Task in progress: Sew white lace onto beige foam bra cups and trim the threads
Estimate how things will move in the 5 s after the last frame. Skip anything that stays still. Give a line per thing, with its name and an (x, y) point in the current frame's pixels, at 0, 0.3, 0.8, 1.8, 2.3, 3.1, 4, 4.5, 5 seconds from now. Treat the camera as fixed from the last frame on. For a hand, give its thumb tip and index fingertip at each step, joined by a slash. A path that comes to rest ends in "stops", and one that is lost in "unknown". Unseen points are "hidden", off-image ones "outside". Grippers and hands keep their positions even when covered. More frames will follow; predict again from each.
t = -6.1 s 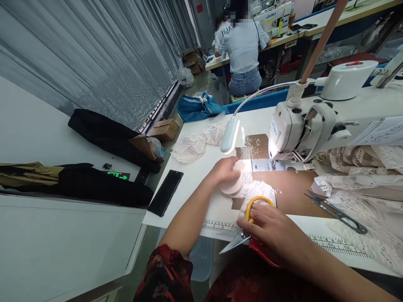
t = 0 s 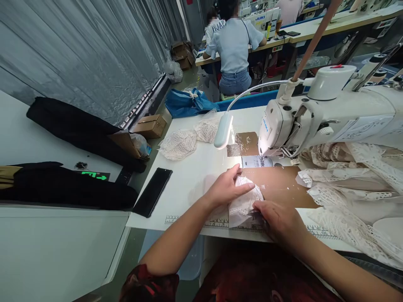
small dark metal thread snips: (258, 216) (271, 221) (276, 186) (276, 192) (279, 193) (260, 190) (289, 189) stops
beige foam bra cup with white lace: (244, 201) (245, 200) (247, 207) (249, 213) (245, 216) (245, 218) (232, 207) (243, 211) (245, 214)
left hand: (253, 187)/(244, 167) (255, 186)/(250, 171) (256, 185)/(254, 190) (260, 206)/(254, 180) (258, 194)/(257, 196) (257, 194)/(260, 197) (248, 188)/(242, 194) (248, 191)/(246, 194) (250, 194)/(253, 193)
right hand: (263, 212)/(252, 209) (261, 215)/(258, 212) (259, 189)/(265, 197) (255, 196)/(259, 200) (281, 190)/(269, 190) (261, 190)/(258, 192) unknown

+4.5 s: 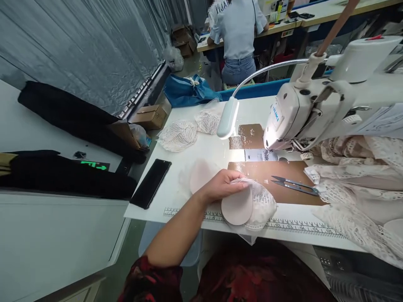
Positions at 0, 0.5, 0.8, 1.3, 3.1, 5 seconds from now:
red-handled scissors: hidden (309, 232) (287, 213) (280, 205) (289, 192) hidden

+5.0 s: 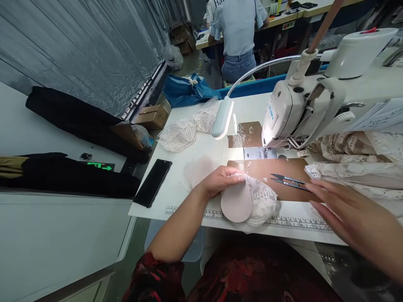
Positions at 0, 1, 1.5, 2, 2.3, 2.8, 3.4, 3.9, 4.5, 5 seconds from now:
small dark metal thread snips: (293, 183) (284, 175) (280, 171) (281, 171) (274, 173) (274, 174) (273, 176) (270, 174) (271, 179) (269, 173)
beige foam bra cup with white lace: (243, 201) (241, 193) (257, 178) (263, 184) (255, 180) (249, 170) (247, 164) (247, 160) (246, 156) (245, 154)
left hand: (247, 179)/(249, 180) (247, 180)/(242, 180) (247, 162)/(250, 159) (265, 173)/(263, 166) (258, 169)/(262, 157) (255, 162)/(263, 158) (257, 163)/(261, 154) (254, 159)/(258, 153) (257, 168)/(263, 162) (259, 167)/(262, 156)
right hand: (317, 201)/(306, 185) (279, 178)/(279, 186) (273, 172)/(271, 175) (275, 171)/(271, 169) (273, 171)/(265, 163) (276, 171)/(264, 166) (277, 176)/(262, 167) (278, 172)/(264, 164) (280, 178)/(263, 168) (276, 171)/(265, 161)

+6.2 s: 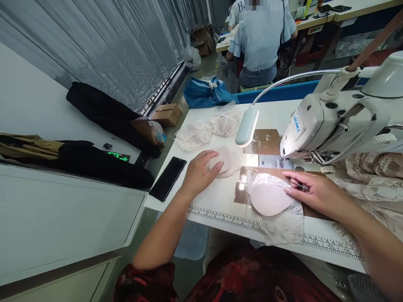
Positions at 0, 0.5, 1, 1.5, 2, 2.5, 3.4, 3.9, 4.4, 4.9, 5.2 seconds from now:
small dark metal thread snips: (299, 185) (289, 184) (295, 187) (297, 190) (286, 183) (285, 189) (313, 193) (277, 179) (280, 171) (275, 181) (271, 174)
beige foam bra cup with white lace: (272, 200) (270, 199) (273, 208) (275, 212) (276, 205) (278, 203) (306, 210) (294, 201) stops
beige foam bra cup with white lace: (225, 160) (225, 162) (230, 163) (230, 163) (230, 163) (230, 163) (240, 183) (251, 195) (253, 196) stops
left hand: (222, 163)/(220, 156) (232, 155)/(230, 151) (265, 186)/(259, 192) (273, 197)/(264, 191) (276, 190)/(275, 193) (277, 190)/(270, 198) (251, 165)/(246, 169) (261, 182)/(263, 167) (267, 181)/(266, 184) (269, 186)/(266, 190) (269, 185)/(268, 188)
right hand: (286, 188)/(280, 174) (279, 183)/(275, 174) (280, 187)/(284, 194) (280, 193)/(284, 197) (288, 184)/(276, 179) (276, 191)/(271, 189) (300, 195)/(297, 193) (265, 180)/(270, 189) (281, 172)/(270, 170) (268, 181)/(266, 183) (269, 177)/(267, 177)

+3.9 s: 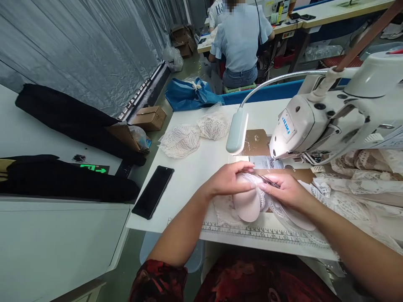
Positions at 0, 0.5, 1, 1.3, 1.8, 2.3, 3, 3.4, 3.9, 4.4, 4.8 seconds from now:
small dark metal thread snips: (271, 182) (273, 174) (270, 184) (265, 177) (266, 178) (271, 181) (268, 183) (262, 183) (269, 181) (262, 177) (263, 185)
left hand: (255, 187)/(255, 170) (262, 186)/(260, 189) (264, 191)/(261, 194) (264, 189)/(263, 192) (243, 187)/(244, 181) (258, 187)/(256, 185) (260, 188)/(260, 190) (263, 191)/(254, 195) (250, 185)/(249, 183) (260, 188)/(260, 189) (263, 192)/(249, 195)
right hand: (259, 184)/(264, 193) (274, 174)/(263, 173) (263, 186)/(260, 187) (263, 181)/(260, 180) (263, 180)/(265, 191) (260, 182)/(258, 186) (263, 185)/(258, 183) (261, 186)/(259, 186) (259, 184)/(255, 186) (264, 182)/(254, 176) (260, 187)/(257, 187)

